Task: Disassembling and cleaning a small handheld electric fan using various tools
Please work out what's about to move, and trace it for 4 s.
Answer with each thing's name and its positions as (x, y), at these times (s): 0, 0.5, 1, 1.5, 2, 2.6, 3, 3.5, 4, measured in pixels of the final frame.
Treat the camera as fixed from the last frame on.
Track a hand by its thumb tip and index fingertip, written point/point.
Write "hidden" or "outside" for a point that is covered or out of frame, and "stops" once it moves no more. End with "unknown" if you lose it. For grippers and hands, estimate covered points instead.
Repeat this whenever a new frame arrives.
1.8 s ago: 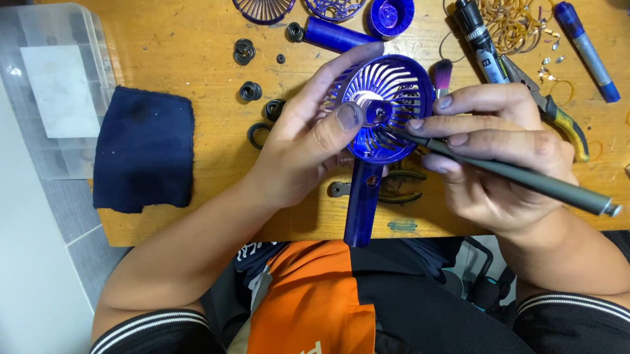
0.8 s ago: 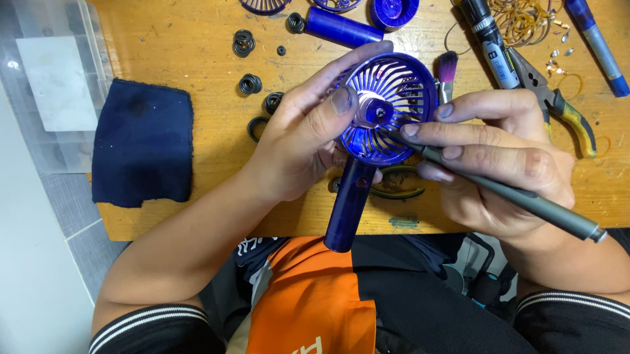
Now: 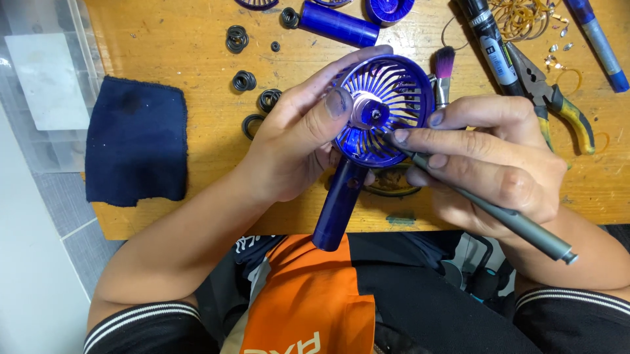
blue fan housing with handle: (374, 122) (384, 110) (384, 101) (388, 100) (372, 122) (380, 144) (380, 147) (376, 109) (423, 88)
gray precision screwdriver: (484, 204) (525, 202) (464, 200) (431, 209) (461, 206) (484, 213) (520, 206) (464, 123) (491, 102)
left hand: (346, 104)/(382, 54) (359, 125)/(381, 34) (336, 105)/(364, 68) (341, 108)/(360, 53) (338, 131)/(372, 78) (363, 177)/(378, 101) (370, 165)/(384, 102) (340, 119)/(361, 60) (406, 155)/(365, 59)
right hand: (413, 175)/(439, 161) (440, 186)/(469, 175) (399, 170)/(425, 161) (391, 172)/(406, 170) (406, 165)/(439, 167) (418, 168)/(452, 170) (481, 204)/(471, 168) (387, 183)/(462, 127) (468, 104)/(460, 74)

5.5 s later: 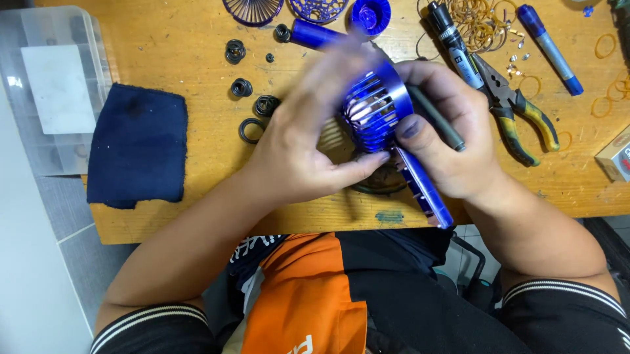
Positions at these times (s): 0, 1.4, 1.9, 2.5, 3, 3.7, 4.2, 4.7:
blue fan housing with handle: (380, 113) (353, 93) (363, 106) (361, 81) (389, 78) (420, 44) (403, 65) (375, 77)
gray precision screwdriver: (433, 114) (451, 186) (470, 184) (528, 167) (552, 80) (582, 121) (584, 67) (543, 55)
left hand: (389, 152)/(371, 67) (367, 132)/(324, 39) (372, 149)/(339, 50) (374, 115)/(338, 34) (343, 104)/(353, 37) (298, 117)/(319, 102) (320, 99)/(315, 14) (348, 102)/(350, 34)
right hand: (412, 122)/(393, 73) (413, 167)/(425, 150) (427, 179)/(427, 161) (530, 208)/(500, 184) (495, 49)/(539, 37) (551, 30)/(532, 20) (533, 41)/(557, 31) (497, 48)/(533, 39)

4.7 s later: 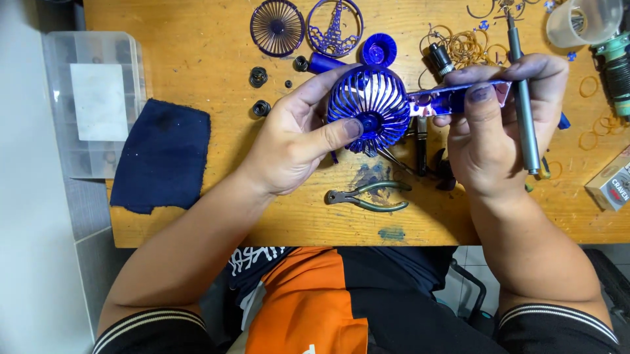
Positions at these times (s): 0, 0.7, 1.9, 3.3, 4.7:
blue fan housing with handle: (379, 108) (378, 105) (380, 108) (361, 125) (377, 125)
gray precision screwdriver: (522, 96) (521, 98) (531, 100) (513, 145) (474, 178)
left hand: (356, 128)/(359, 71) (359, 131)/(366, 106) (357, 139)/(366, 96) (350, 149)/(355, 104) (354, 131)/(360, 98)
right hand: (483, 89)/(513, 83) (479, 84)/(508, 80) (487, 88)/(520, 81) (464, 135)/(497, 137) (436, 167)/(436, 146)

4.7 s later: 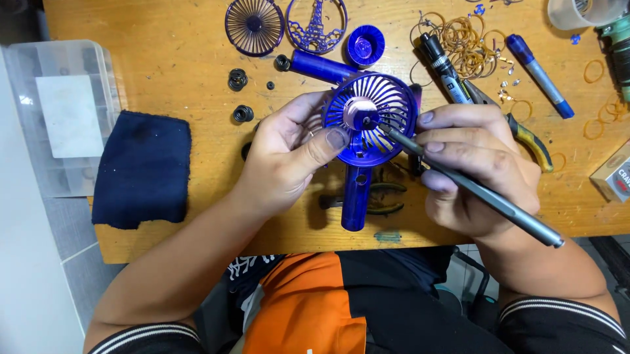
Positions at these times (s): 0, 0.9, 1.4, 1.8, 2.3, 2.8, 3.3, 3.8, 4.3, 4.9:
gray precision screwdriver: (474, 187) (474, 192) (480, 191) (479, 198) (474, 202) (482, 207) (461, 211) (446, 210) (448, 207) (469, 201)
left hand: (341, 136)/(348, 97) (341, 143)/(345, 114) (342, 146)/(346, 115) (346, 156)/(344, 116) (353, 170)/(341, 116) (350, 166)/(339, 115) (356, 174)/(335, 120) (358, 171)/(338, 119) (364, 172)/(335, 124) (354, 164)/(332, 117)
right hand: (432, 176)/(432, 151) (431, 174)/(434, 156) (436, 176)/(440, 155) (435, 186)/(435, 163) (427, 180)/(431, 163) (437, 192)/(438, 167) (421, 204)/(429, 171) (407, 195)/(414, 166) (406, 182)/(414, 160) (428, 189)/(427, 164)

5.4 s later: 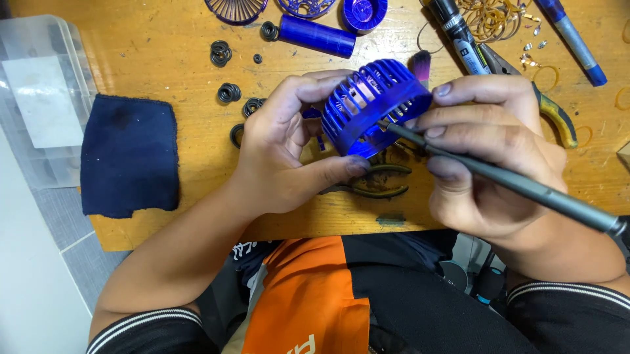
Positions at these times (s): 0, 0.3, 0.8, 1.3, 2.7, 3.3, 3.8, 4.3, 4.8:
blue fan housing with handle: (375, 109) (374, 111) (372, 115) (372, 120) (377, 123) (199, 144) (188, 123) stops
gray precision screwdriver: (502, 177) (486, 183) (497, 178) (481, 183) (493, 99) (455, 115) (467, 73) (509, 108) (513, 160)
left hand: (359, 168)/(341, 84) (361, 167)/(339, 90) (357, 165)/(338, 91) (361, 173)/(343, 100) (344, 135)/(360, 116) (190, 159)/(185, 179) (156, 122)/(161, 118) outside outside
right hand: (437, 158)/(435, 138) (425, 161)/(423, 139) (432, 163)/(431, 138) (419, 155)/(416, 139) (444, 118)/(461, 73) (424, 117)/(418, 95) (430, 63)/(427, 45) (459, 112)/(459, 95) (473, 165)/(478, 152)

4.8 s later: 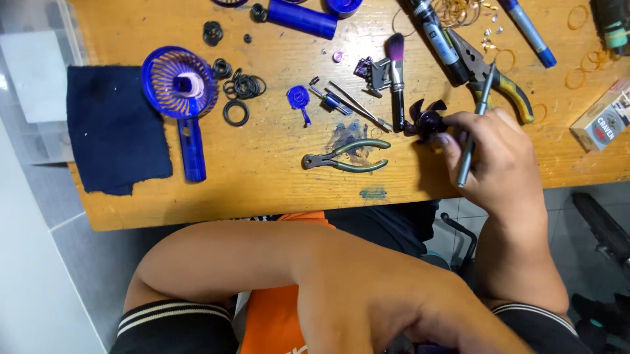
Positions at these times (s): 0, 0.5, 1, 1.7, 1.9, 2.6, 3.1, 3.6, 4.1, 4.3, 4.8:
gray precision screwdriver: (476, 126) (471, 82) (422, 46) (404, 58) (406, 47) (418, 46) (406, 55) (398, 67) (400, 68) (402, 65) (421, 61)
small blue cylindrical motor cap: (429, 348) (375, 142) (346, 65) (352, 75) (353, 66) (355, 71) (354, 73) (348, 79) (351, 78) (352, 78) (360, 82)
left hand: (464, 349)/outside (374, 154)/(409, 147) (352, 79)/(356, 53) (343, 84)/(354, 61) (338, 77)/(352, 55) (345, 90)/(354, 64) (348, 89)/(353, 70) (346, 88)/(352, 73) (354, 86)/(359, 68) (357, 87)/(363, 66) (359, 93)/(367, 68)
right hand: (443, 133)/(447, 121) (441, 99)/(443, 83) (387, 60)/(390, 43) (366, 79)/(366, 64) (365, 71)/(368, 60) (368, 80)/(380, 61) (366, 84)/(366, 65) (360, 90)/(361, 71) (358, 88)/(365, 76) (362, 87)/(368, 77) (372, 93)/(388, 80)

